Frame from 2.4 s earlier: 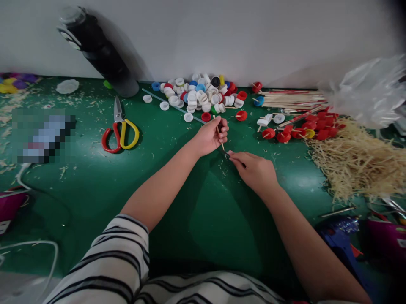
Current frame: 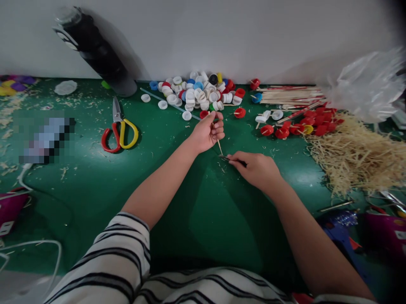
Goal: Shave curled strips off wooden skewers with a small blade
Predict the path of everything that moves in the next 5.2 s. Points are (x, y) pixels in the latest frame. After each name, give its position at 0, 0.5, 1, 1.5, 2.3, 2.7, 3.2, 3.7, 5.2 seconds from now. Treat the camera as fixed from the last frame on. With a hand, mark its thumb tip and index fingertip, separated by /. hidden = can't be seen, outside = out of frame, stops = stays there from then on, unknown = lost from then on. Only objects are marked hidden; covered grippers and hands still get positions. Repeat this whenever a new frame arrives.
left hand: (216, 109)/(220, 118) (223, 112)/(226, 123) (223, 112)/(226, 123) (224, 111)/(226, 124) (223, 112)/(225, 123) (225, 112)/(227, 125) (223, 110)/(226, 123) (217, 110)/(221, 119) (218, 109)/(226, 118)

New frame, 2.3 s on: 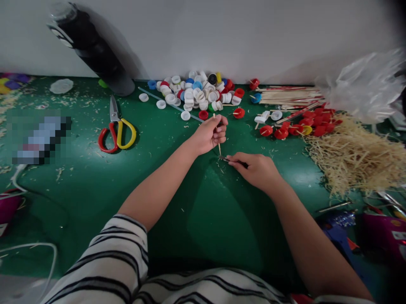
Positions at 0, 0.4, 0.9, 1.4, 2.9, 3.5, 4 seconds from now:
left hand: (222, 112)/(224, 123) (224, 112)/(226, 125) (222, 110)/(225, 124) (216, 110)/(219, 119) (217, 109)/(225, 118) (209, 104)/(217, 115) (225, 111)/(229, 124)

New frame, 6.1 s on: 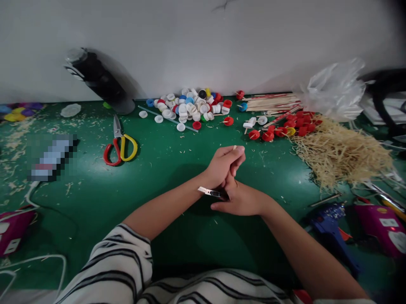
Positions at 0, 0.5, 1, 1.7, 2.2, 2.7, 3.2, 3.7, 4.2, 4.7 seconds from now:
short wooden skewer: (215, 148) (217, 147) (214, 151) (215, 152) (215, 152) (212, 152) (214, 154) stops
small black craft knife: (213, 193) (227, 172) (236, 169) (234, 171) (233, 171) (233, 173) (230, 165) (228, 166) (227, 175) (229, 166)
left hand: (244, 144)/(239, 165) (220, 126)/(225, 141) (215, 130)/(220, 134) (217, 129)/(222, 134) (216, 129)/(222, 134) (212, 126)/(217, 131) (213, 129)/(219, 135) (215, 129)/(219, 136) (210, 127)/(213, 132) (214, 127)/(217, 134)
right hand: (211, 208)/(209, 180) (221, 181)/(220, 174) (237, 169)/(229, 168) (232, 171)/(228, 171) (232, 171)/(228, 172) (232, 172)/(227, 174) (228, 165)/(222, 164) (226, 167)/(222, 168) (226, 175)/(222, 176) (227, 166)/(222, 166)

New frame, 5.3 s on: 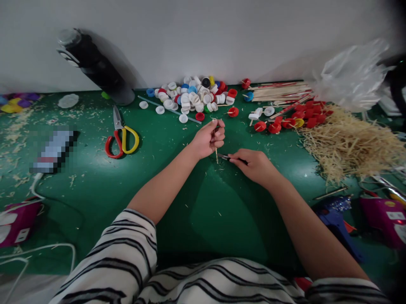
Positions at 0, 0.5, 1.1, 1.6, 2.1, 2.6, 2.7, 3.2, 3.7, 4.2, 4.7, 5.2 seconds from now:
left hand: (218, 118)/(221, 126) (214, 117)/(217, 123) (215, 118)/(218, 124) (217, 119)/(221, 125) (208, 115)/(211, 120) (215, 112)/(220, 120) (215, 111)/(221, 120) (214, 113)/(221, 119) (210, 114)/(218, 118) (218, 112)/(223, 117) stops

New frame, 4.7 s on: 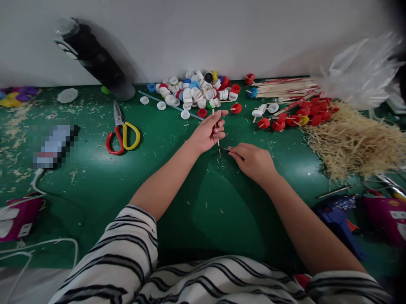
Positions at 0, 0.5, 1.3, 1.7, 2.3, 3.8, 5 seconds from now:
right hand: (231, 152)/(228, 152) (233, 156)/(231, 158) (235, 158)/(232, 160) (235, 159)/(232, 159) (232, 156)/(230, 157) (233, 157)/(231, 158) (234, 155)/(230, 154)

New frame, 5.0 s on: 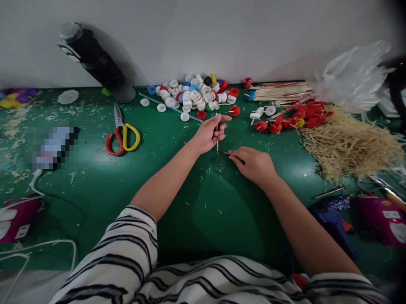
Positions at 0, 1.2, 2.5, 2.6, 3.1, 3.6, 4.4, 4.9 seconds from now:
left hand: (222, 111)/(230, 120) (222, 114)/(227, 116) (223, 114)/(228, 117) (221, 114)/(227, 116) (223, 114)/(228, 117) (221, 113)/(227, 117) (217, 118)/(221, 118) (214, 107)/(214, 124)

